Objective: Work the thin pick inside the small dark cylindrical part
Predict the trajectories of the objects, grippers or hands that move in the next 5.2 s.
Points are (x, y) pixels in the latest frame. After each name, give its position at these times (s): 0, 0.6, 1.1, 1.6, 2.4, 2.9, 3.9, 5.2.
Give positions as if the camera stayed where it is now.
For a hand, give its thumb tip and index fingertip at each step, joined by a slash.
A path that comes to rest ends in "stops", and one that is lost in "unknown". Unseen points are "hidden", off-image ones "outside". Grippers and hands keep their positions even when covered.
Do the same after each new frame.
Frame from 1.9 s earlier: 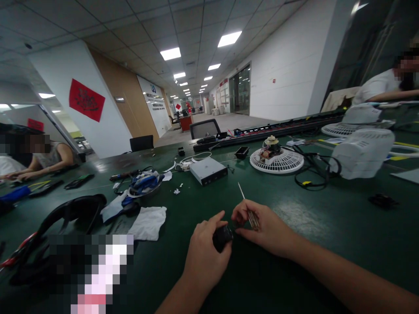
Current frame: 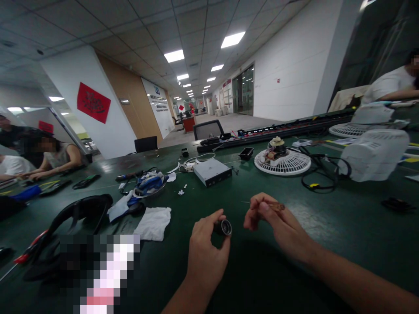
thin metal pick with amber handle: (266, 206) (258, 216) (257, 217) (255, 219) (256, 215) (258, 219) (256, 217) (254, 220)
left hand: (223, 232)/(223, 212) (225, 236)/(226, 213) (226, 237)/(228, 216) (224, 239)/(231, 220) (223, 238)/(232, 221) (224, 236)/(231, 220) (224, 236)/(230, 220) (223, 236)/(228, 219)
right hand: (258, 200)/(250, 211) (248, 213)/(244, 225) (248, 213)/(242, 227) (247, 215)/(242, 229) (248, 210)/(244, 224) (248, 217)/(242, 226) (246, 215)/(241, 226) (245, 215)/(241, 229)

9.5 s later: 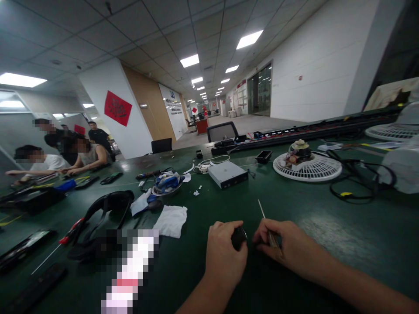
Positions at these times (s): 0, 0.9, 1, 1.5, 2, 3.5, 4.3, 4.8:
small dark cylindrical part with metal rim: (239, 237) (248, 246) (248, 245) (251, 249) (248, 245) (241, 231) (234, 227) (238, 231)
thin metal pick with amber handle: (269, 229) (276, 226) (275, 223) (275, 222) (272, 223) (281, 234) (272, 233) (276, 233)
left hand: (239, 241)/(243, 224) (251, 249)/(259, 229) (251, 248)/(259, 229) (255, 254)/(264, 232) (249, 248)/(260, 229) (239, 237)/(244, 220) (235, 235)/(236, 216) (237, 237)/(240, 221)
right hand: (261, 246)/(262, 245) (259, 236)/(272, 235) (260, 236)/(271, 232) (266, 242)/(271, 232) (260, 243)/(266, 232) (272, 218)/(271, 241) (267, 220)/(266, 242) (267, 217)/(267, 240)

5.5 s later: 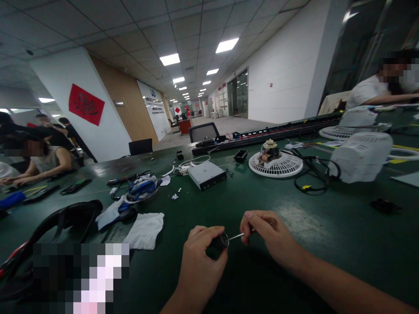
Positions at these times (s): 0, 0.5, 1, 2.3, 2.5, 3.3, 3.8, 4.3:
thin metal pick with amber handle: (251, 231) (249, 230) (250, 227) (244, 224) (246, 225) (246, 231) (244, 230) (240, 237)
left hand: (220, 246)/(227, 229) (219, 247)/(226, 230) (222, 250)/(231, 233) (222, 245)/(217, 235) (220, 239)/(216, 229) (222, 245)/(220, 233) (221, 245)/(220, 235) (219, 244)/(216, 235)
right hand: (242, 210)/(245, 238) (240, 208)/(244, 235) (240, 209)/(244, 234) (237, 213)/(239, 224) (238, 213)/(242, 226) (234, 222)/(240, 236) (231, 226)/(237, 236) (230, 234)/(237, 244)

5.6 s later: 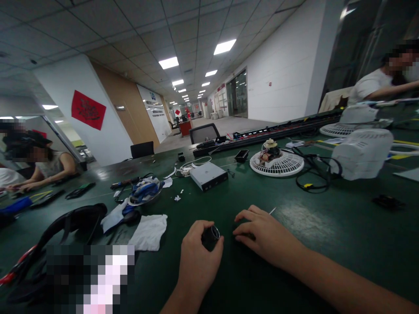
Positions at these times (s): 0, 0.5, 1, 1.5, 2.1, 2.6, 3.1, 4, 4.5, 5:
small dark cylindrical part with metal rim: (211, 236) (216, 240) (222, 244) (224, 251) (225, 247) (227, 247) (213, 234) (217, 235) (224, 243) (222, 239)
thin metal pick with amber handle: (266, 218) (259, 222) (256, 226) (257, 226) (254, 225) (256, 231) (262, 219) (251, 227) stops
left hand: (217, 237)/(214, 226) (221, 243)/(222, 230) (227, 246)/(230, 236) (234, 256)/(235, 244) (235, 254)/(235, 243) (234, 252)/(234, 237) (220, 237)/(216, 223) (223, 241)/(220, 224) (228, 247)/(227, 228) (226, 245)/(225, 226)
right hand: (239, 237)/(233, 237) (239, 232)/(231, 232) (233, 240)/(226, 238) (235, 243)/(233, 247) (236, 240)/(233, 243) (235, 239)/(239, 233) (287, 197)/(258, 218) (247, 211)/(244, 233) (244, 211)/(242, 235) (244, 210)/(243, 233)

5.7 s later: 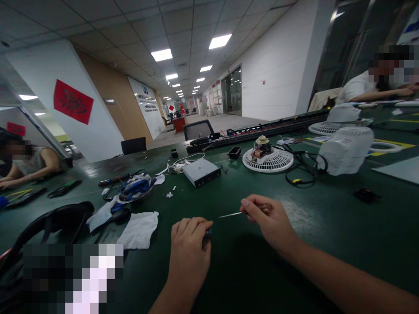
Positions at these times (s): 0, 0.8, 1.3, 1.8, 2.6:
small dark cylindrical part with metal rim: (207, 235) (200, 226) (202, 226) (204, 227) (219, 237)
thin metal pick with amber handle: (245, 212) (259, 223) (261, 218) (262, 217) (250, 229)
left hand: (202, 237)/(214, 223) (203, 228)/(202, 211) (206, 228)/(206, 213) (206, 231)/(208, 213) (220, 242)/(227, 224)
right hand: (240, 200)/(242, 215) (229, 237)/(214, 232) (232, 234)/(228, 239) (232, 244)/(228, 238) (223, 243)/(228, 243)

